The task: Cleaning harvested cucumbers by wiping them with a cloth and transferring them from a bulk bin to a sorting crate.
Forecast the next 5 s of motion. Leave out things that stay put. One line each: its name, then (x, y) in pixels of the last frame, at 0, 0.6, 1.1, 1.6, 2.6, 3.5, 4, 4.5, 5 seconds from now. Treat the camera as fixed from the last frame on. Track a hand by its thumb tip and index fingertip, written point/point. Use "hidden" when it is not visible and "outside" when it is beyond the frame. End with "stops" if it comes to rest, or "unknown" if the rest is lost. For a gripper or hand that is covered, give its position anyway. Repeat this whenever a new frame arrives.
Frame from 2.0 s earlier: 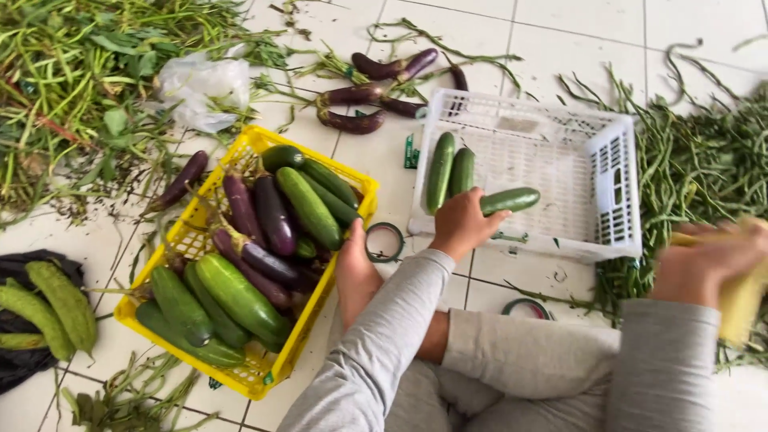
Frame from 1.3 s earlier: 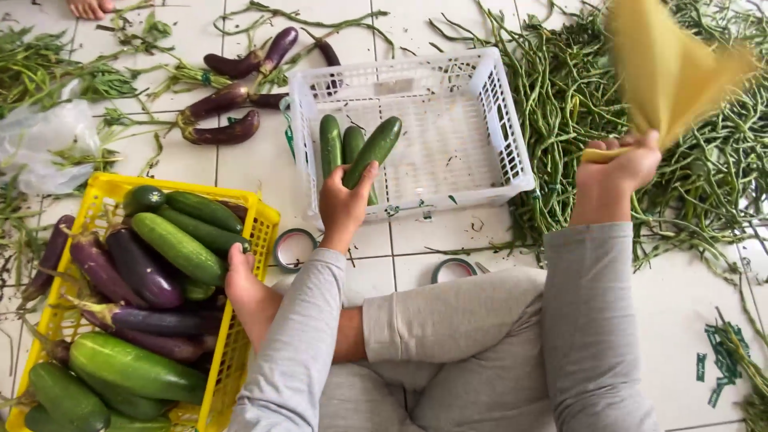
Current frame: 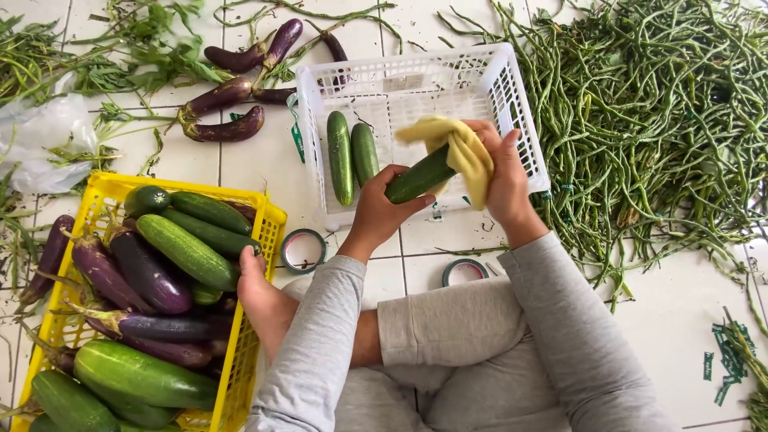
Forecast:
dark green cucumber: (428, 173) (427, 164) (427, 174) (423, 176) (428, 192) (400, 160) (417, 188) (434, 187) (442, 203)
yellow cloth: (462, 154) (497, 114) (480, 160) (459, 168) (448, 169) (435, 173) (406, 196) (434, 176) (473, 165)
left hand: (433, 197)/(418, 177) (426, 193)/(417, 170) (425, 196)/(418, 174) (426, 197)/(414, 180) (424, 212)/(407, 191) (404, 178)/(363, 147) (409, 180)/(400, 156) (434, 209)/(417, 151) (443, 221)/(443, 195)
right hand: (511, 129)/(455, 128) (536, 114)/(528, 117) (486, 129)/(478, 107) (476, 143)/(470, 128) (469, 140)/(461, 139) (456, 153)/(443, 161) (425, 171)/(417, 166) (446, 158)/(460, 136) (489, 138)/(510, 124)

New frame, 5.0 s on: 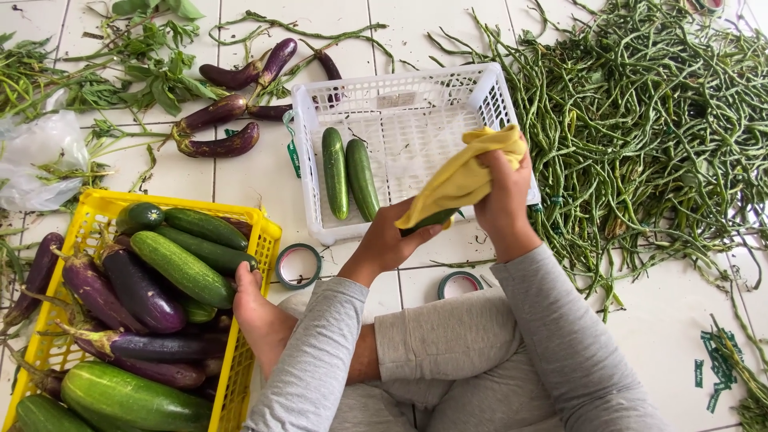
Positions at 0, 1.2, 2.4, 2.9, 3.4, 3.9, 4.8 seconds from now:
dark green cucumber: (437, 211) (440, 203) (424, 202) (426, 202) (420, 182) (383, 187) (440, 185)
yellow cloth: (466, 175) (442, 188) (430, 174) (431, 175) (459, 169) (381, 219) (444, 193)
left hand: (438, 229)/(437, 204) (436, 244)/(429, 223) (427, 228)/(419, 211) (427, 230)/(420, 211) (398, 208)/(395, 188) (382, 183)/(368, 167) (447, 224)/(429, 181)
right hand: (481, 150)/(500, 136) (451, 168)/(462, 158) (431, 169)/(452, 134) (437, 173)/(448, 127) (481, 160)/(483, 149) (399, 215)/(404, 175) (468, 168)/(467, 148)

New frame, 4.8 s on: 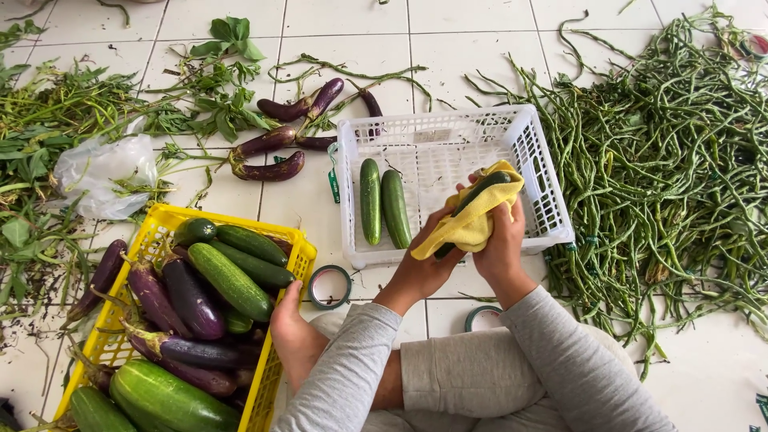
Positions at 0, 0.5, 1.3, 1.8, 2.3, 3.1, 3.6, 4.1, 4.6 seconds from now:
dark green cucumber: (468, 209) (449, 231) (435, 225) (441, 223) (455, 230) (449, 233) (435, 227) (409, 195) (434, 237)
yellow cloth: (472, 217) (476, 222) (433, 227) (444, 223) (468, 227) (455, 213) (449, 202) (450, 209) (428, 232)
left hand: (474, 246)/(457, 205) (443, 257)/(435, 241) (440, 248)/(429, 236) (446, 249)/(433, 237) (451, 265)/(442, 248) (445, 252)/(429, 248) (441, 246)/(427, 229) (413, 204)/(388, 176) (426, 226)/(421, 205)
right hand: (496, 193)/(496, 175) (480, 193)/(480, 190) (436, 221)/(442, 200) (452, 207)/(451, 181) (474, 190)/(479, 207) (478, 174)/(474, 189) (472, 172)/(464, 180) (467, 189)/(460, 195) (433, 213)/(430, 223)

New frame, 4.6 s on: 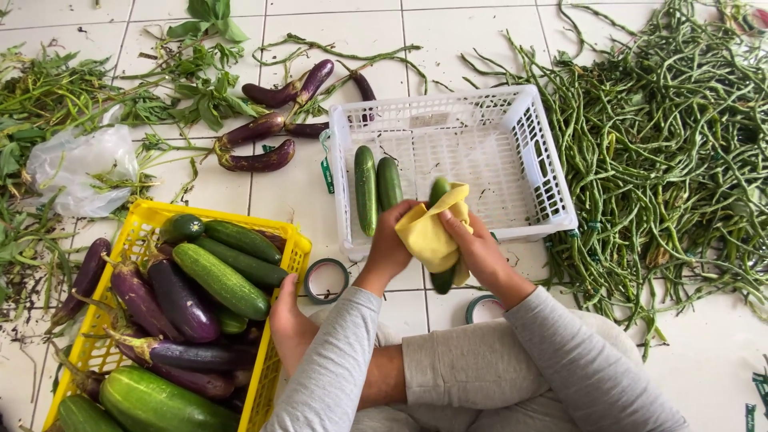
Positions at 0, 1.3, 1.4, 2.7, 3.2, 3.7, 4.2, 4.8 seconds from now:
dark green cucumber: (440, 236) (468, 240) (470, 242) (468, 225) (471, 221) (476, 239) (477, 261) (467, 236)
yellow cloth: (434, 232) (474, 222) (478, 221) (472, 221) (478, 217) (491, 241) (513, 258) (477, 213)
left hand: (432, 225)/(425, 203) (472, 265)/(461, 252) (478, 268)/(466, 260) (469, 257)/(457, 236) (468, 260)/(462, 231) (471, 276)/(469, 237) (472, 305)/(470, 275) (470, 264)/(461, 246)
right hand: (440, 212)/(436, 221) (495, 183)/(495, 191) (506, 184)/(503, 189) (489, 182)/(485, 177) (485, 195)/(537, 155) (508, 174)/(502, 205) (506, 193)/(505, 217) (531, 162)/(504, 168)

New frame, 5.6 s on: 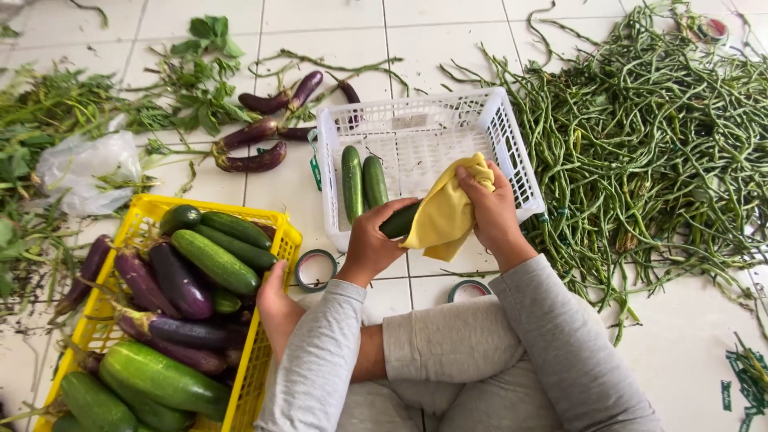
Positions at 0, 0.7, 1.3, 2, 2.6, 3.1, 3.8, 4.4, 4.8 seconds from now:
dark green cucumber: (420, 214) (403, 276) (471, 425) (426, 366) (405, 373) outside (462, 389) (448, 388) (462, 408)
yellow cloth: (449, 208) (450, 318) (472, 411) (464, 368) (450, 396) (487, 412) (518, 383) (467, 390) (495, 385)
left hand: (417, 240)/(418, 197) (405, 292)/(411, 274) outside/(471, 428) (424, 384)/(384, 341) (414, 380)/(405, 358) outside/(437, 360) (431, 383)/(434, 361) (447, 414)/(433, 373) outside/(451, 389)
right hand: (455, 165)/(462, 167) (481, 285)/(478, 282) (543, 409)/(488, 355) (488, 371)/(497, 345) (479, 387)/(465, 376) (484, 422)/(473, 386) (511, 375)/(517, 355) (462, 411)/(451, 386) (483, 396)/(503, 370)

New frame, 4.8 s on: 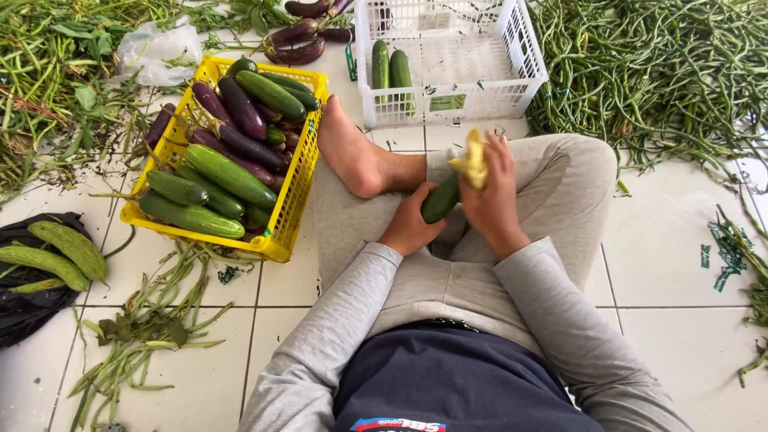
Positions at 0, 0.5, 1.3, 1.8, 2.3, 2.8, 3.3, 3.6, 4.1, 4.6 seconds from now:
dark green cucumber: (449, 191) (462, 187) (456, 157) (421, 174) (473, 203) (437, 218) (440, 220) (451, 193) (447, 189) (430, 140)
yellow cloth: (473, 160) (500, 156) (506, 182) (473, 188) (503, 177) (434, 182) (441, 184) (461, 164) (463, 158) (503, 125)
left hand: (445, 217)/(442, 189) (455, 221)/(451, 197) (451, 165)/(429, 138) (408, 161)/(427, 165) (485, 223)/(468, 184) (416, 192)/(411, 164) (457, 215)/(449, 182) (452, 218)/(453, 189) (455, 211)/(446, 190) (445, 144)/(438, 148)
right hand: (464, 173)/(478, 142) (507, 147)/(499, 147) (511, 172)/(505, 168) (483, 172)/(469, 168) (494, 166)/(493, 166) (424, 189)/(422, 159) (418, 206)/(414, 174) (452, 181)/(457, 144) (462, 172)/(461, 157) (535, 97)/(517, 103)

